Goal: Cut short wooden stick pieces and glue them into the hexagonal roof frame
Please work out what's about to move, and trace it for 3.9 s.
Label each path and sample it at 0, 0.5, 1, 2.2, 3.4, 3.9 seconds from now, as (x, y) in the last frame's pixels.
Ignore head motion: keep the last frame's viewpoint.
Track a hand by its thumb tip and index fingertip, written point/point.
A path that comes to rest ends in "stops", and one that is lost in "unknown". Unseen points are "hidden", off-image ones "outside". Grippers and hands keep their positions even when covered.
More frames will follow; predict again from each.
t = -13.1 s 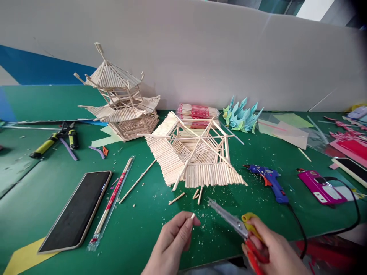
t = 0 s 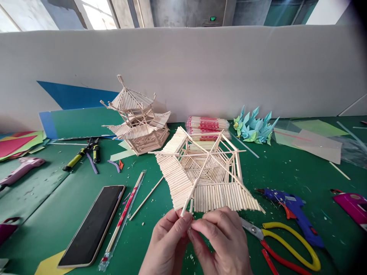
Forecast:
short wooden stick piece: (191, 208) (193, 203) (194, 202) (194, 197) (195, 196) (194, 203)
left hand: (193, 215)/(189, 216) (195, 209)/(191, 209) (192, 207)/(190, 204) (191, 206)/(188, 204) (195, 207)/(190, 204) (192, 208)/(191, 210)
right hand: (194, 229)/(192, 227) (194, 224)/(192, 222) (194, 217)/(192, 215) (198, 211)/(192, 208) (197, 212)/(192, 209) (213, 212)/(206, 204)

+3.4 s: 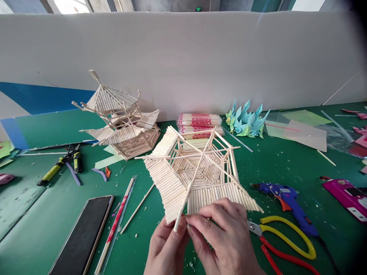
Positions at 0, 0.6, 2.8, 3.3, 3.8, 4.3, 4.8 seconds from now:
left hand: (189, 220)/(183, 215) (186, 220)/(186, 222) (193, 222)/(191, 219) (192, 221)/(190, 208) (192, 220)/(191, 220) (194, 220)/(189, 218) (185, 222)/(188, 219)
right hand: (192, 224)/(187, 222) (210, 223)/(202, 215) (202, 215)/(193, 208) (202, 214)/(192, 209) (200, 213)/(192, 210) (200, 214)/(191, 211) (203, 213)/(193, 209)

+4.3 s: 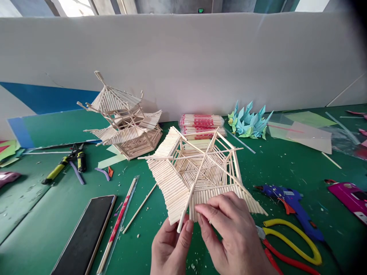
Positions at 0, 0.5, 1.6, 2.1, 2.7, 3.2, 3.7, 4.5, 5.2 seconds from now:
short wooden stick piece: hidden hidden hidden (206, 221) (206, 221) (206, 221) (206, 221) (206, 221) (210, 238)
left hand: (197, 221)/(192, 219) (188, 223)/(190, 219) (193, 225)/(192, 219) (197, 224)/(193, 219) (190, 245)/(193, 246) (193, 229)/(195, 229) (186, 234)/(190, 226) (203, 231)/(202, 232) (219, 223)/(214, 213)
right hand: (204, 215)/(194, 212) (206, 214)/(197, 210) (205, 215)/(196, 211) (240, 227)/(230, 217) (231, 257)/(223, 251) (224, 256)/(216, 251) (230, 247)/(223, 235) (221, 234)/(214, 224) (225, 239)/(218, 229)

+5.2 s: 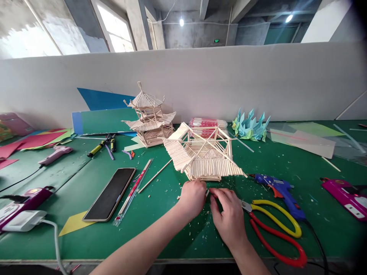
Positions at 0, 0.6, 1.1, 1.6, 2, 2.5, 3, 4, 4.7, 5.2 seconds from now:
short wooden stick piece: (203, 198) (204, 204) (184, 185) (187, 176) (187, 178) (187, 180) (188, 175) stops
left hand: (211, 192)/(209, 186) (205, 196)/(202, 206) (186, 178)/(185, 186) (189, 165)/(183, 176) (189, 165)/(189, 169) (187, 167)/(188, 169) (190, 165)/(189, 163) (188, 174)/(190, 166) (188, 177)/(190, 167) (188, 176)/(190, 170)
right hand: (213, 198)/(209, 191) (203, 210)/(201, 194) unknown

